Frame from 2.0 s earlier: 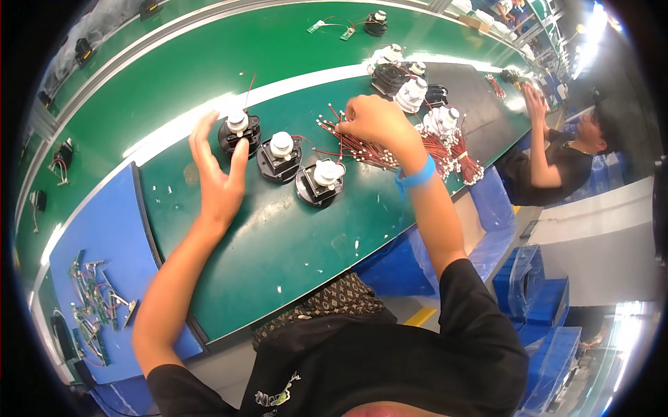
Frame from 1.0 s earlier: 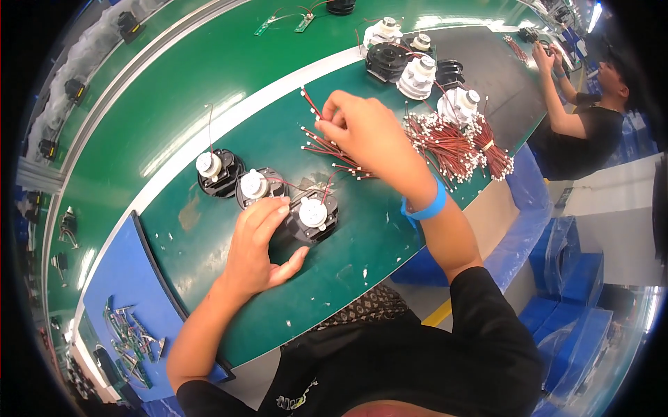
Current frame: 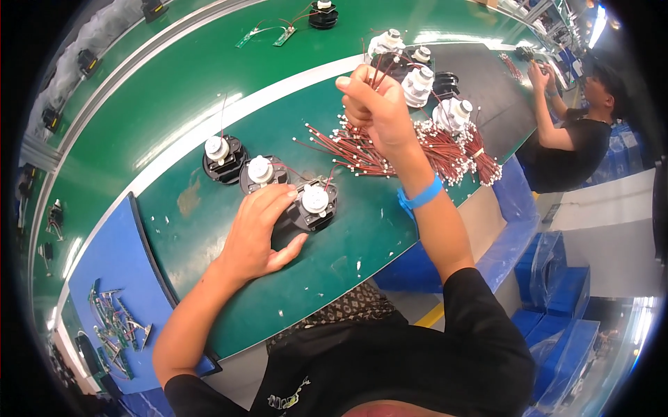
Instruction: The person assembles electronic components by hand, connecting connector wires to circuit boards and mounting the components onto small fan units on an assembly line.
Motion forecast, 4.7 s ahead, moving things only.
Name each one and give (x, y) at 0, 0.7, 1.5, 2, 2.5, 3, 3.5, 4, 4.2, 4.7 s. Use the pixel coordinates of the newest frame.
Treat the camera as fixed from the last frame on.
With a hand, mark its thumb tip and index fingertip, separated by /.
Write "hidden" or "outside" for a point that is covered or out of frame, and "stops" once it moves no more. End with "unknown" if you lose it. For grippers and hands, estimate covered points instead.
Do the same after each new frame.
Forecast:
black fan unit with white motor: (314, 204) (314, 204) (314, 204) (289, 230) (254, 241) (248, 245) (241, 249) (237, 250) (238, 249) (230, 252)
small bunch of red connector wires: (374, 79) (326, 85) (318, 85) (321, 106) (297, 154) (284, 191) (276, 197) (274, 198) (272, 198) (273, 204)
left hand: (299, 235)/(293, 192) (304, 232)/(301, 191) (306, 237)/(281, 178) (289, 255)/(272, 203) (280, 267)/(229, 203) (265, 274)/(236, 216) (262, 274)/(230, 216) (264, 273)/(228, 218) (263, 272)/(231, 217) (242, 280)/(226, 221)
right hand: (340, 81)/(362, 93) (303, 79)/(324, 89) (308, 91)/(304, 88) (290, 113)/(272, 117) (267, 177)/(262, 179) (264, 222)/(267, 220) (269, 230)/(279, 230) (264, 230)/(277, 234) (263, 229)/(279, 231) (265, 217)/(261, 216)

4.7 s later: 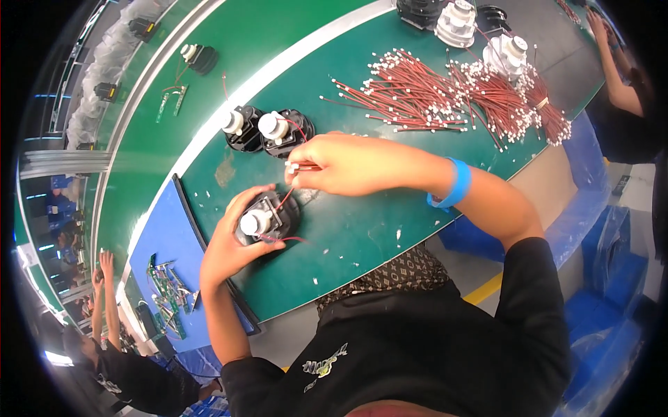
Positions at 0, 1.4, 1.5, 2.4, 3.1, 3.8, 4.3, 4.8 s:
black fan unit with white motor: (267, 219) (231, 213) stops
black fan unit with white motor: (285, 131) (294, 160) (292, 164) (296, 186) (297, 180) (307, 180) (302, 105) (302, 102)
black fan unit with white motor: (242, 127) (242, 127) (242, 127) (242, 127) (242, 127) (242, 127) (243, 138) (243, 149)
small bunch of red connector wires: (306, 168) (312, 115) (314, 119) (308, 137) (306, 136) (332, 67) (332, 42) (311, 83)
left hand: (281, 246)/(264, 188) (313, 182)/(265, 136) (307, 183)/(270, 140) (314, 209)/(286, 156) (321, 207)/(283, 144) (313, 214)/(287, 132) (300, 128)/(267, 62) (246, 163)/(243, 131)
right hand: (297, 182)/(296, 181) (302, 138)/(312, 141) (301, 145)/(314, 146) (309, 172)/(325, 175) (313, 172)/(327, 172) (330, 74)/(326, 89) (325, 48)/(314, 56) (299, 91)/(286, 110)

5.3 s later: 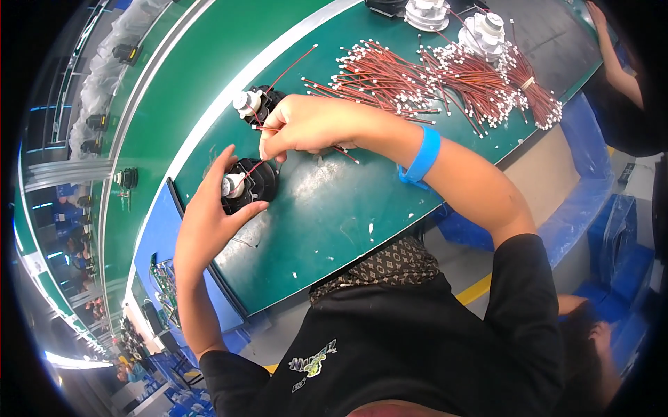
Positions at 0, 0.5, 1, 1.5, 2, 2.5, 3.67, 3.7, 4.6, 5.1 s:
black fan unit with white motor: (248, 185) (270, 194) (265, 193) (261, 197) (259, 195) (269, 193) (266, 197) (267, 196) (264, 195) (269, 189)
small bunch of red connector wires: (270, 129) (270, 141) (271, 141) (267, 145) (267, 143) (265, 137) hidden hidden hidden hidden
left hand: (258, 208)/(231, 146) (283, 218)/(256, 156) (284, 209)/(246, 161) (284, 207)/(246, 162) (284, 208)/(251, 161) (286, 210)/(258, 164) (176, 321)/(164, 321) (179, 327)/(167, 329) (170, 299)/(157, 291) (144, 317)/(138, 311)
right hand: (268, 158)/(274, 161) (271, 172)/(274, 172) (276, 177)/(272, 167) (269, 182)/(275, 176) (270, 181)/(275, 178) (275, 158)/(274, 163) (281, 203)/(245, 185) (282, 208)/(245, 193) (255, 186)/(247, 183) (269, 202)/(232, 180)

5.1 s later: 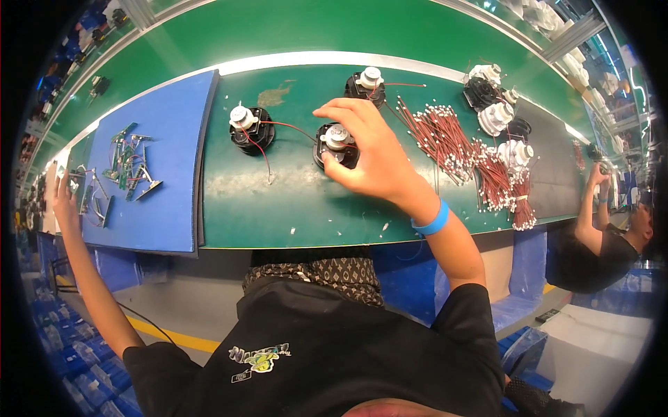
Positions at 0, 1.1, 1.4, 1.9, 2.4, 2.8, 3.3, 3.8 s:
green circuit board assembly with cable: hidden hidden (65, 147) (86, 154) (273, 162) (285, 163) (285, 173) (286, 170)
left hand: (66, 184)/(65, 172) (51, 151)/(49, 136) (68, 143)/(64, 133) (79, 149)/(75, 144) (265, 126)/(301, 129) (281, 136)/(313, 142) (281, 154)/(315, 157) (284, 167)/(311, 161)
right hand: (331, 154)/(325, 115) (419, 90)/(402, 87) (412, 85)/(392, 74) (399, 93)/(381, 82) (315, 106)/(315, 100) (307, 152)/(309, 141) (310, 169)/(305, 153) (307, 172)/(310, 153)

